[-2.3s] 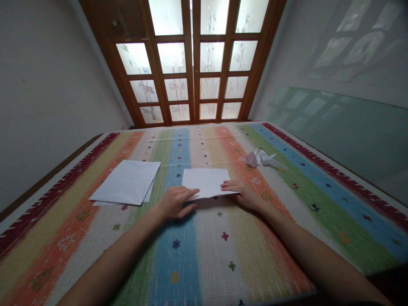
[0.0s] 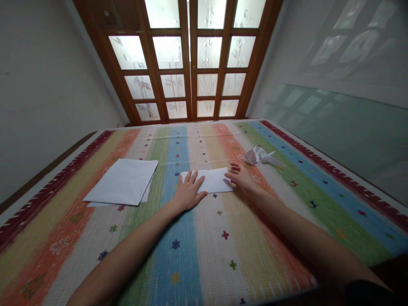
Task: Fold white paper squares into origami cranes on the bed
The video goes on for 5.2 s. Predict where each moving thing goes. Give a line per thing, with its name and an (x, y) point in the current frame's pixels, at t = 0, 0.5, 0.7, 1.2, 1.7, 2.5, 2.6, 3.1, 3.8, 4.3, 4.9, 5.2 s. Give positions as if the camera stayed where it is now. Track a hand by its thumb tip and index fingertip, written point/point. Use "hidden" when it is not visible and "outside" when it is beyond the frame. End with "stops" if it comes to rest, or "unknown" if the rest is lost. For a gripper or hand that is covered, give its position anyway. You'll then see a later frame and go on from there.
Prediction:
white origami paper sheet: (209, 181) (204, 178) (204, 179) (207, 180) (207, 181) (207, 186) (207, 186) (206, 186) (213, 181) (201, 186) stops
left hand: (206, 193)/(204, 178) (185, 171)/(183, 171) (185, 173)/(186, 176) (186, 173)/(188, 177) (186, 173)/(188, 174) (188, 181)/(185, 182) (188, 181)/(189, 175) (198, 190)/(202, 183) (203, 196)/(202, 180) (203, 197)/(200, 178) (197, 197)/(196, 181) (187, 199)/(187, 182)
right hand: (225, 174)/(226, 165) (223, 174)/(223, 170) (225, 171)/(223, 171) (226, 169)/(225, 172) (225, 168)/(226, 174) (222, 171)/(223, 174) (222, 172)/(223, 175) (221, 173)/(223, 176) (194, 201)/(194, 177) (196, 197)/(199, 177) (213, 192)/(210, 178) (223, 191)/(219, 179)

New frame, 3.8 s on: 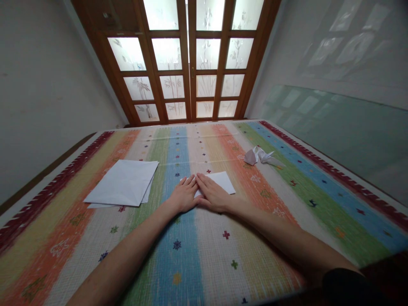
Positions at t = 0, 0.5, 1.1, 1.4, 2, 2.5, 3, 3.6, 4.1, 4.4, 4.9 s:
white origami paper sheet: (213, 181) (202, 186) (204, 187) (205, 187) (205, 185) (204, 187) (205, 187) (195, 183) (193, 183) (193, 180) (192, 178)
left hand: (203, 196)/(202, 181) (203, 197)/(201, 179) (197, 198)/(196, 181) (188, 199)/(188, 183) stops
right hand: (194, 201)/(194, 178) (197, 198)/(199, 178) (214, 192)/(211, 179) (224, 191)/(219, 179) (195, 231)/(187, 200) (220, 223)/(214, 196) (237, 197)/(229, 194) (212, 202)/(206, 202) (214, 197)/(211, 198) (215, 191)/(211, 186) (214, 190)/(210, 191)

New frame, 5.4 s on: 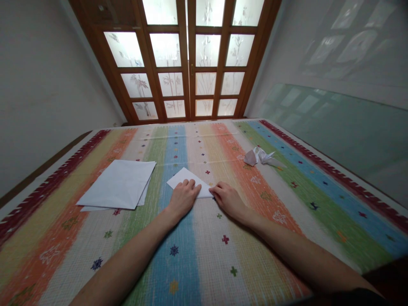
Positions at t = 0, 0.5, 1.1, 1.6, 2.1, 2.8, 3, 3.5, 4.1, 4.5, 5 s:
white origami paper sheet: (191, 179) (191, 181) (191, 181) (190, 181) (191, 180) (208, 192) (202, 186) (202, 191) (201, 187) stops
left hand: (196, 191)/(199, 190) (208, 215)/(210, 191) (208, 219)/(212, 195) (208, 218)/(207, 189) (203, 201)/(204, 186) (196, 186)/(192, 174) (190, 182)/(183, 172) (189, 187)/(185, 174) (196, 197)/(198, 183) (198, 198)/(197, 182) (198, 198)/(205, 188)
right hand: (212, 192)/(209, 194) (213, 192)/(212, 194) (221, 192)/(218, 186) (217, 203)/(216, 203) (218, 197)/(212, 196) (222, 184)/(222, 172) (227, 195)/(215, 179) (218, 199)/(207, 200) (214, 185)/(212, 185) stops

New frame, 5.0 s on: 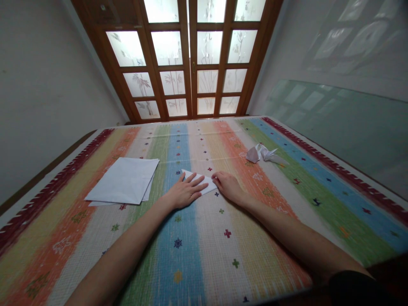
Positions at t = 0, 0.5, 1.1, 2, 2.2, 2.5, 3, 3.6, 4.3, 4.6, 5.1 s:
white origami paper sheet: (204, 183) (206, 182) (205, 183) (200, 166) (204, 175) (205, 176) (202, 181) (207, 181) (205, 188) (206, 194) (206, 196)
left hand: (201, 194)/(208, 185) (202, 196)/(208, 185) (202, 196)/(207, 184) (191, 171)/(189, 165) (197, 172)/(193, 167) (203, 180)/(195, 165) (216, 193)/(200, 163) (217, 200)/(201, 164) (198, 192)/(203, 168) (192, 195)/(205, 179) (202, 204)/(205, 187)
right hand: (214, 179)/(212, 180) (225, 177)/(224, 176) (212, 214)/(211, 186) (218, 176)/(219, 159) (210, 178)/(205, 171) (207, 177)/(204, 179) (203, 181)/(201, 172) (202, 190)/(198, 179) (214, 186)/(203, 180) (217, 187)/(203, 184) (218, 202)/(208, 193)

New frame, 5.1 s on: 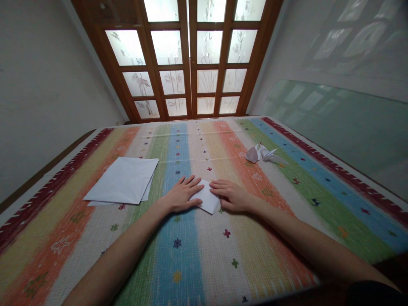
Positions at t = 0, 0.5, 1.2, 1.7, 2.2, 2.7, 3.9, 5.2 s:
white origami paper sheet: (206, 196) (206, 194) (206, 188) (207, 178) (206, 180) stops
left hand: (202, 204)/(204, 187) (203, 207)/(204, 183) (201, 211)/(200, 177) (205, 199)/(204, 165) (205, 193)/(203, 177) (191, 194)/(200, 181) unknown
right hand: (218, 202)/(207, 193) (213, 221)/(205, 205) (218, 201)/(210, 195) (223, 185)/(218, 179) (210, 200)/(206, 191) (216, 191)/(211, 191) (223, 188)/(217, 191) (212, 192)/(215, 193)

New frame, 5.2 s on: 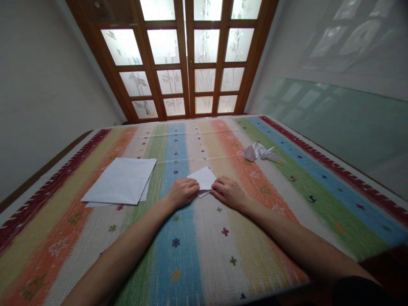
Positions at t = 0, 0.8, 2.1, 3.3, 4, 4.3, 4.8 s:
left hand: (199, 191)/(199, 193) (199, 181)/(194, 186) (198, 182)/(194, 186) (201, 182)/(201, 181) (207, 207)/(207, 188) (201, 208)/(199, 188) (200, 207)/(200, 189)
right hand: (210, 191)/(213, 192) (213, 182)/(215, 186) (212, 183)/(215, 186) (215, 182)/(220, 184) (213, 195)/(206, 189) (220, 191)/(212, 190) (209, 177)/(204, 167)

